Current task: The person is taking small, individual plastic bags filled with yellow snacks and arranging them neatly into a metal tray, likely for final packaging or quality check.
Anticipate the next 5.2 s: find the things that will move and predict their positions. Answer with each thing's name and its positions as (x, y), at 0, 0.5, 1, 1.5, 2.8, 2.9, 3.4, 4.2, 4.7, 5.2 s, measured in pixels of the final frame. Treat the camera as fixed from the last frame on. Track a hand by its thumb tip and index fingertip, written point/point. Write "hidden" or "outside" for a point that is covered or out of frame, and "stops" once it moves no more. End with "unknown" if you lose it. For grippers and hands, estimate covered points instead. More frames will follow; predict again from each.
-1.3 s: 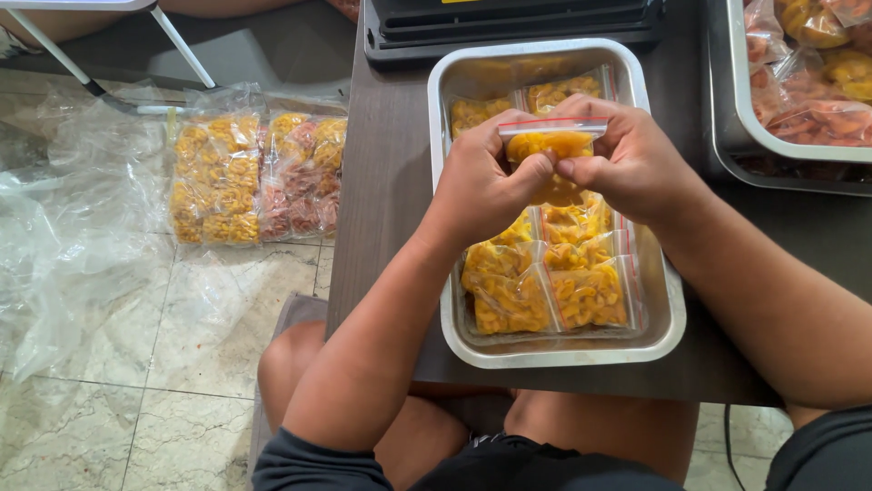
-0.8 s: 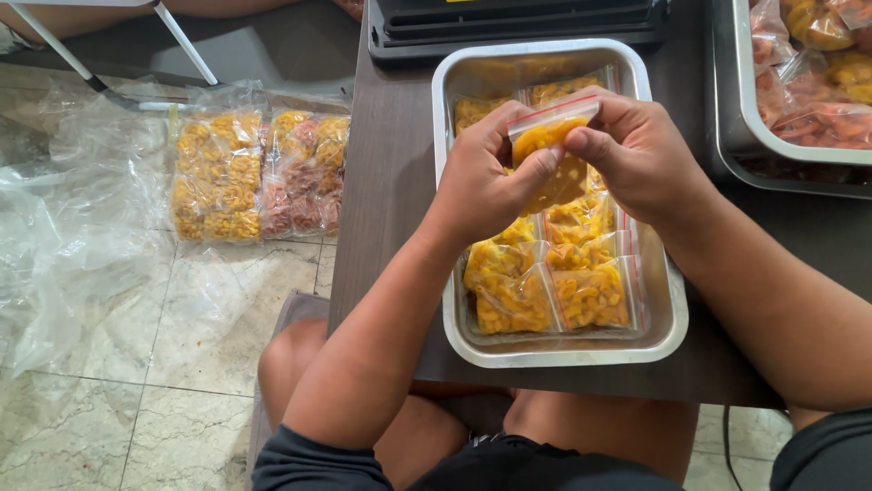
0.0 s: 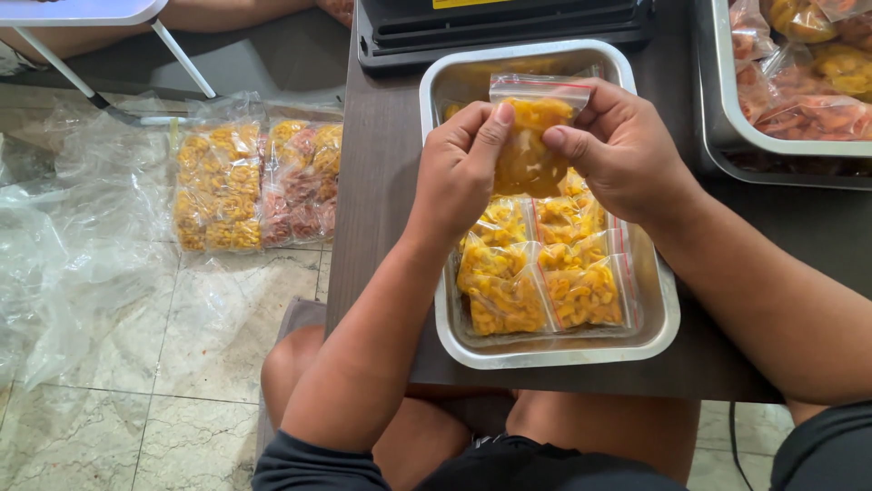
small zip bag of yellow snacks: (531, 140) (538, 153) (532, 147) (511, 131) (536, 135) (538, 135) (535, 157) (539, 140) (546, 141) (536, 151)
left hand: (509, 113)/(516, 140) (534, 139)/(543, 132) (541, 159)/(541, 130) (534, 141)/(508, 103) (535, 149)/(534, 114) (536, 146)/(539, 116) (507, 115)/(500, 155) (533, 135)/(528, 144) (537, 131)/(542, 122) (526, 126)/(498, 82)
right hand: (553, 136)/(538, 101) (562, 133)/(550, 128) (557, 125)/(547, 123) (532, 172)/(506, 133) (563, 114)/(556, 114) (565, 112)/(556, 115) (567, 130)/(575, 145) (558, 129)/(558, 128) (572, 134)/(558, 122) (543, 158)/(539, 144)

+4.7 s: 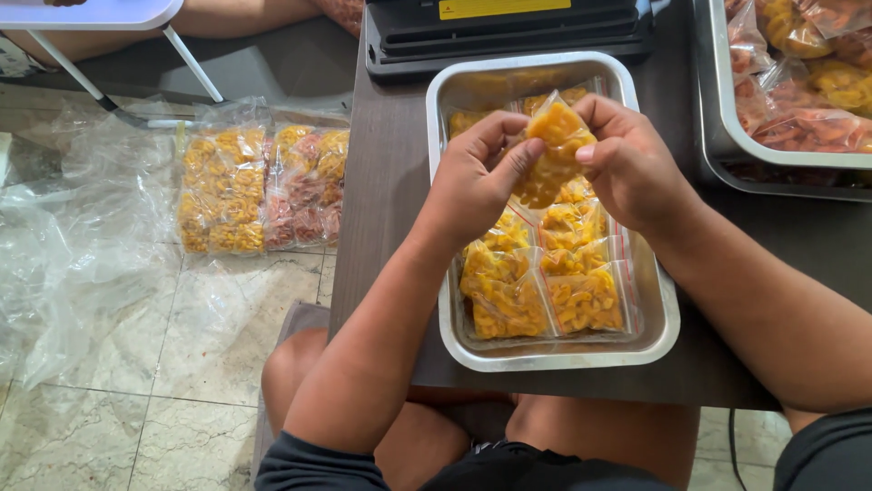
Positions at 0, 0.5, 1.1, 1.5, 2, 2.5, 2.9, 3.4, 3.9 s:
small zip bag of yellow snacks: (550, 150) (540, 159) (548, 111) (519, 126) (533, 116) (525, 112) (512, 111) (499, 110) (496, 132)
left hand: (543, 139)/(547, 131) (532, 134)/(504, 91) (510, 113)/(511, 105) (516, 129)/(524, 120) (528, 142)/(509, 122) (500, 114)/(472, 95) (482, 115)/(470, 109) (481, 125)/(472, 114) (474, 137)/(463, 114)
right hand: (576, 143)/(563, 131) (547, 166)/(543, 153) (565, 155)/(553, 145) (549, 158)/(529, 139) (570, 120)/(574, 116) (572, 110)/(595, 87) (559, 126)/(548, 114) (547, 139)/(537, 103) (533, 168)/(537, 100)

